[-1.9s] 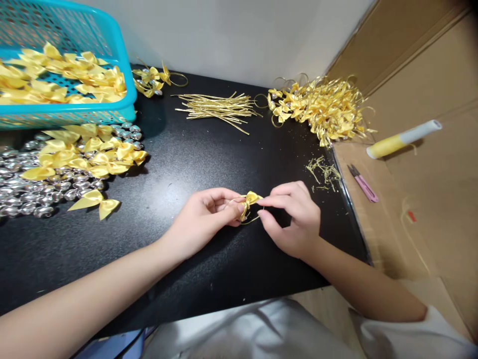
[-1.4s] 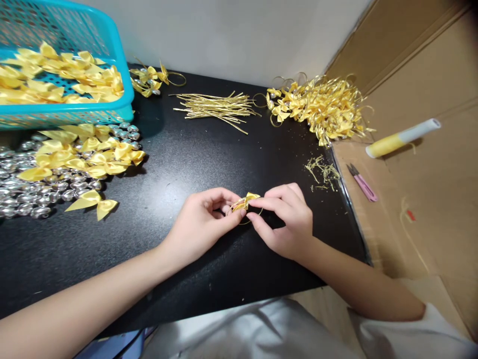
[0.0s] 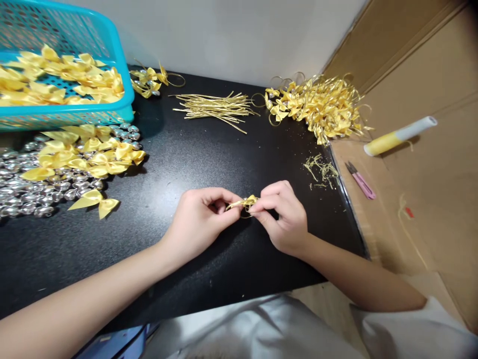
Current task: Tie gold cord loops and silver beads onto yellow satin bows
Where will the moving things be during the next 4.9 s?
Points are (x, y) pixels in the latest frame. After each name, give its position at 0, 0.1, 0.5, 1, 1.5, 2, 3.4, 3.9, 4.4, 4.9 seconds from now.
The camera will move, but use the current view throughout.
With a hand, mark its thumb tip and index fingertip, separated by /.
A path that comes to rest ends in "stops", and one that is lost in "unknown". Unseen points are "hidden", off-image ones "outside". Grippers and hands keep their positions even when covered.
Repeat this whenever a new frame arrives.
yellow satin bow with gold cord and silver beads: (248, 202) (244, 198) (238, 189) (237, 186) (238, 188) (237, 193) (243, 208) stops
left hand: (242, 208)/(243, 209) (238, 204)/(238, 205) (234, 195)/(234, 196) (233, 192)/(233, 193) (235, 194)/(234, 196) (232, 198)/(234, 198) (242, 212)/(243, 217) (240, 208)/(236, 212) stops
right hand: (254, 205)/(252, 213) (261, 208)/(259, 215) (273, 221)/(276, 220) (303, 286)/(317, 282) (432, 309)/(389, 302) unknown

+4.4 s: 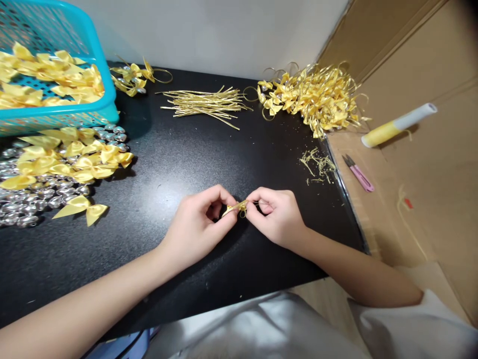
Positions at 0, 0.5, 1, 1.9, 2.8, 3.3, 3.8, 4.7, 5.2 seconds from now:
left hand: (236, 210)/(233, 214) (237, 208)/(233, 211) (233, 207)/(231, 210) (236, 214)/(231, 226) (226, 200)/(214, 214) (234, 212)/(226, 214) (231, 202)/(223, 209) (234, 214)/(236, 217) (227, 206)/(226, 206)
right hand: (248, 205)/(248, 212) (247, 206)/(246, 210) (248, 209)/(248, 211) (251, 205)/(248, 209) (249, 211)/(250, 218) (248, 212)/(249, 219) (249, 215)/(247, 223) (249, 216)/(249, 223) (250, 215)/(251, 214)

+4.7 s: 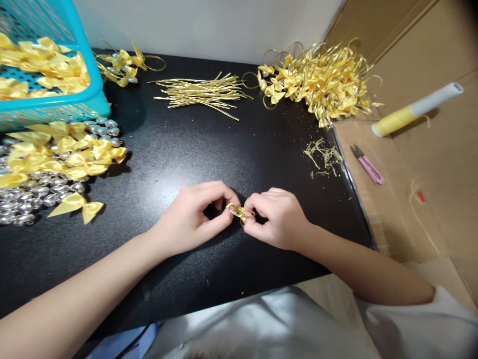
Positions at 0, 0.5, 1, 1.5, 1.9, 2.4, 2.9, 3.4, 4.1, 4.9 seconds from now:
yellow satin bow with gold cord and silver beads: (239, 212) (237, 204) (198, 169) (250, 175) (225, 170) (213, 158) (251, 194) (259, 194) (250, 201) (256, 203)
left hand: (234, 210)/(236, 213) (226, 201)/(225, 202) (198, 173)/(197, 170) (238, 197)/(246, 177) (235, 151)/(212, 171) (227, 146)/(224, 138) (263, 186)/(270, 169) (270, 207)/(265, 215) (265, 193)/(266, 205) (263, 201)/(267, 210)
right hand: (250, 212)/(250, 219) (251, 211)/(252, 210) (338, 172)/(332, 169) (368, 186)/(356, 175) (354, 119)/(340, 116) (260, 191)/(253, 191) (261, 242)/(246, 245) (276, 170)/(262, 168) (261, 184)/(263, 187) (259, 178)/(258, 185)

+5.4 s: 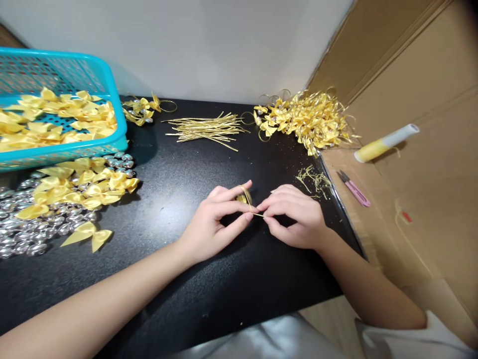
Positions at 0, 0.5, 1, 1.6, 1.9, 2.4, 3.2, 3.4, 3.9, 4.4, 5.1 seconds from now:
yellow satin bow with gold cord and silver beads: (244, 200) (244, 208) (242, 199) (243, 208) stops
left hand: (251, 216)/(259, 214) (240, 209)/(248, 208) (261, 207)/(262, 204) (260, 201)/(261, 205) (258, 201)/(258, 203) (255, 201)/(255, 201) (250, 202)/(249, 199) (248, 202)/(253, 195) (247, 201)/(254, 190) (250, 199)/(250, 186) (246, 199)/(248, 188)
right hand: (265, 214)/(266, 221) (268, 207)/(268, 212) (262, 201)/(261, 206) (267, 192)/(267, 195) (271, 187)/(275, 190) (273, 183)/(277, 188) (277, 184)/(279, 186) (279, 182)/(281, 184) (281, 185)/(282, 190) (253, 198)/(253, 199) (260, 193)/(259, 196)

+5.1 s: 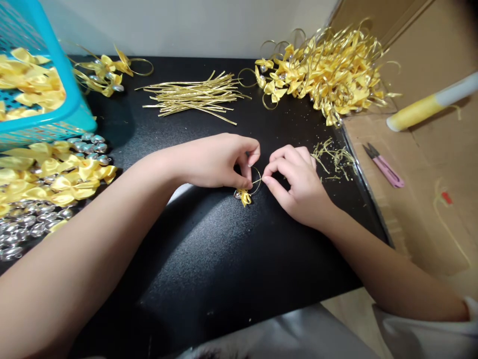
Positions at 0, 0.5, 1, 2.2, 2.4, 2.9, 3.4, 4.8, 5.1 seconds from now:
yellow satin bow with gold cord and silver beads: (244, 197) (244, 198) (242, 198) (239, 202) (238, 204) (235, 206) (237, 203) (246, 189) (252, 172)
left hand: (249, 186)/(251, 171) (249, 186)/(248, 171) (248, 186)/(246, 171) (245, 190)/(245, 181) (244, 192)/(246, 186) (240, 196)/(244, 188) (242, 194)/(243, 182) (265, 172)/(262, 179) (271, 159)/(268, 164)
right hand: (266, 177)/(265, 180) (272, 171)/(271, 176) (279, 166)/(278, 170) (282, 162)/(280, 167) (281, 163)/(279, 167) (284, 160)/(283, 165) (287, 156)/(286, 162) (284, 164)/(284, 170) (274, 176)/(274, 181)

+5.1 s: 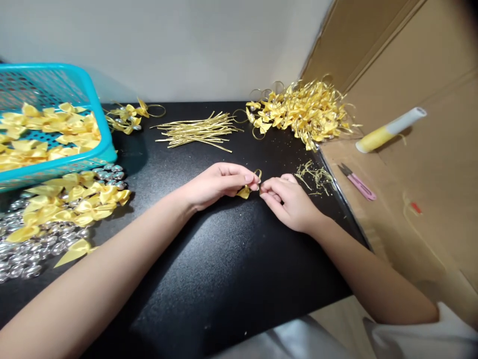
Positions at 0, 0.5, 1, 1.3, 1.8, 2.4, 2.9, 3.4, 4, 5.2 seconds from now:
yellow satin bow with gold cord and silver beads: (245, 191) (245, 188) (255, 189) (259, 197) (259, 196) (263, 208) (266, 203) stops
left hand: (258, 182)/(257, 185) (260, 178)/(264, 167) (265, 197)/(269, 189) (267, 200)/(265, 203) (268, 199)/(262, 204) (277, 215)/(269, 216) (273, 209)/(269, 216) stops
right hand: (263, 194)/(264, 199) (268, 194)/(272, 201) (264, 200)/(271, 207) (274, 184)/(280, 199) (279, 184)/(286, 197) (269, 185)/(272, 175) (269, 189)/(270, 188) (274, 189)/(267, 192) (269, 191)/(268, 195) (264, 188)/(266, 194)

